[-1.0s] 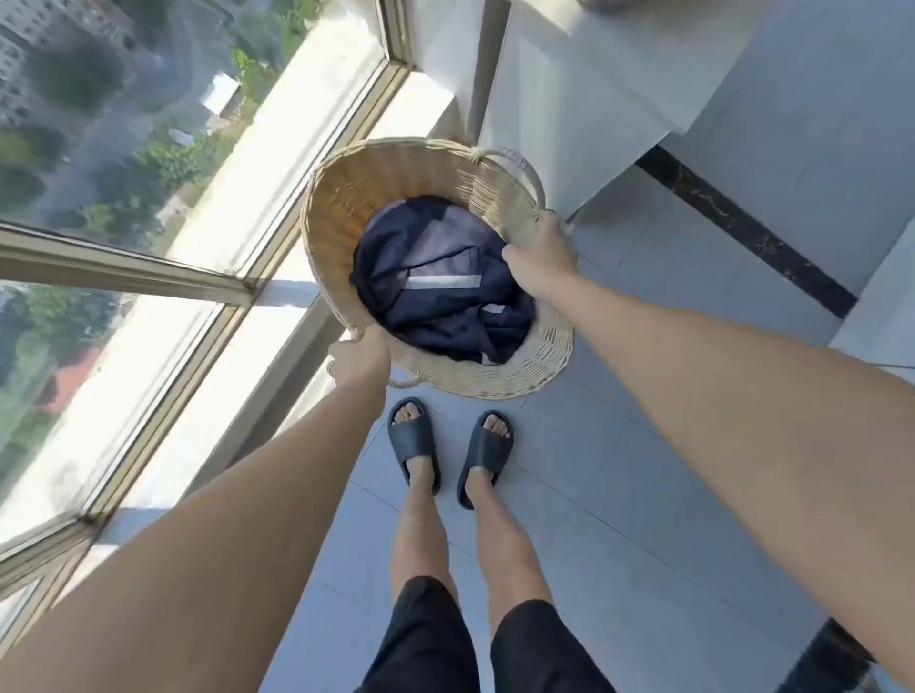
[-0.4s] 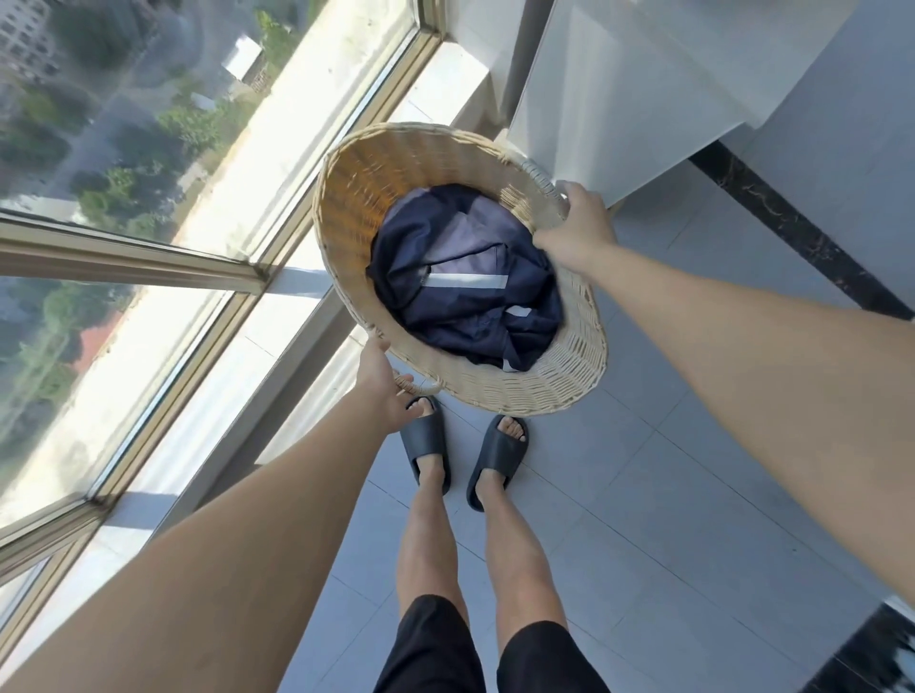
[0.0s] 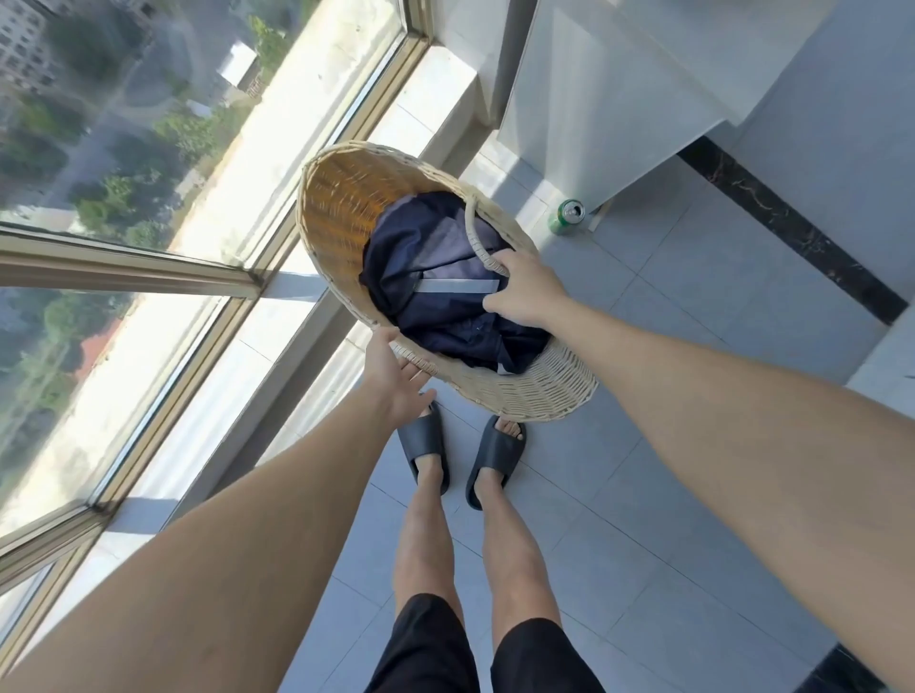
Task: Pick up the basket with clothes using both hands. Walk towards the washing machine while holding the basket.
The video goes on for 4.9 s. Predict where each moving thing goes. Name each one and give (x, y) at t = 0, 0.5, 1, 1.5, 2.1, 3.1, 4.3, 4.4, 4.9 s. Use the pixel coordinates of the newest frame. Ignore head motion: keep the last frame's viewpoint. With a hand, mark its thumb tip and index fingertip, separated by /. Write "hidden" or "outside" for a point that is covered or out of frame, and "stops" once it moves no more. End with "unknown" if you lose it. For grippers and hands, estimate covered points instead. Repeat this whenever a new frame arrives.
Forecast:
wicker basket with dark clothes: (448, 280) (468, 354) (537, 453) (798, 576) outside hidden hidden hidden hidden
left hand: (406, 333)/(432, 349) (412, 356)/(427, 381) (471, 376)/(472, 407) (790, 351)/(722, 386) unknown
right hand: (488, 302)/(491, 275) (517, 331)/(527, 332) (623, 454)/(635, 482) outside outside unknown

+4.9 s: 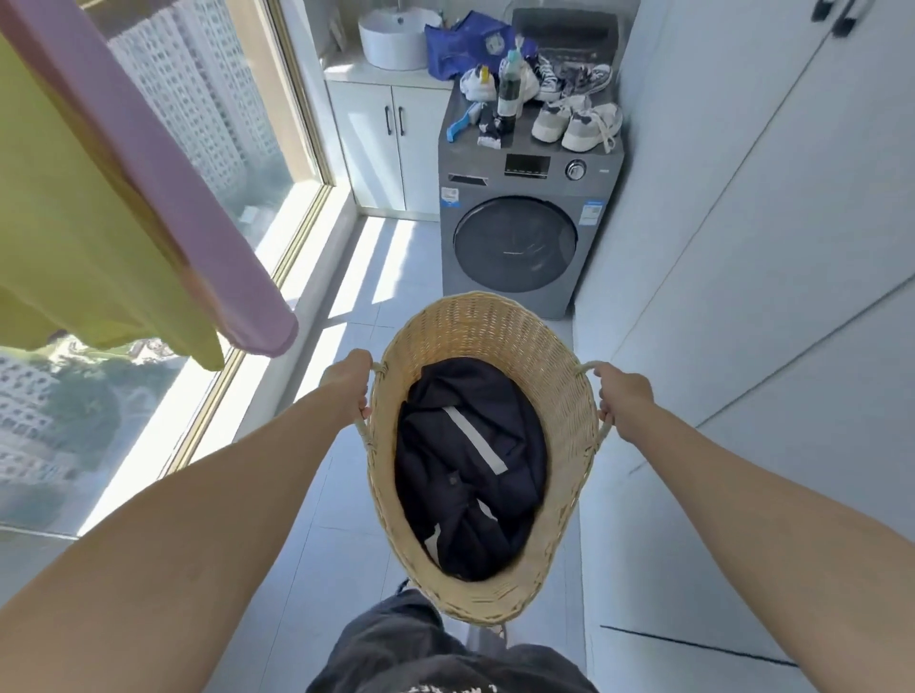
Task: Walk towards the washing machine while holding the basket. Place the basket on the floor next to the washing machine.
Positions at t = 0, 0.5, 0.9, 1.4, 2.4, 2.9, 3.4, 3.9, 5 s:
wicker basket with dark clothes: (479, 457) (452, 300) (428, 225) (372, 161) (356, 108) (371, 124) (378, 163) stops
left hand: (365, 373)/(378, 374) (366, 233)/(371, 238) (339, 173)/(351, 187) (289, 125)/(299, 129) (304, 82)/(309, 91) (330, 114)/(334, 121) (344, 155)/(347, 154) (344, 152)/(348, 155) (366, 191)/(368, 191)
right hand: (590, 371)/(587, 380) (535, 237)/(539, 247) (495, 165)/(494, 177) (421, 113)/(426, 119) (404, 99)/(404, 101) (412, 122)/(410, 126) (417, 164)/(413, 165) (416, 162)/(414, 162) (393, 143)/(391, 147)

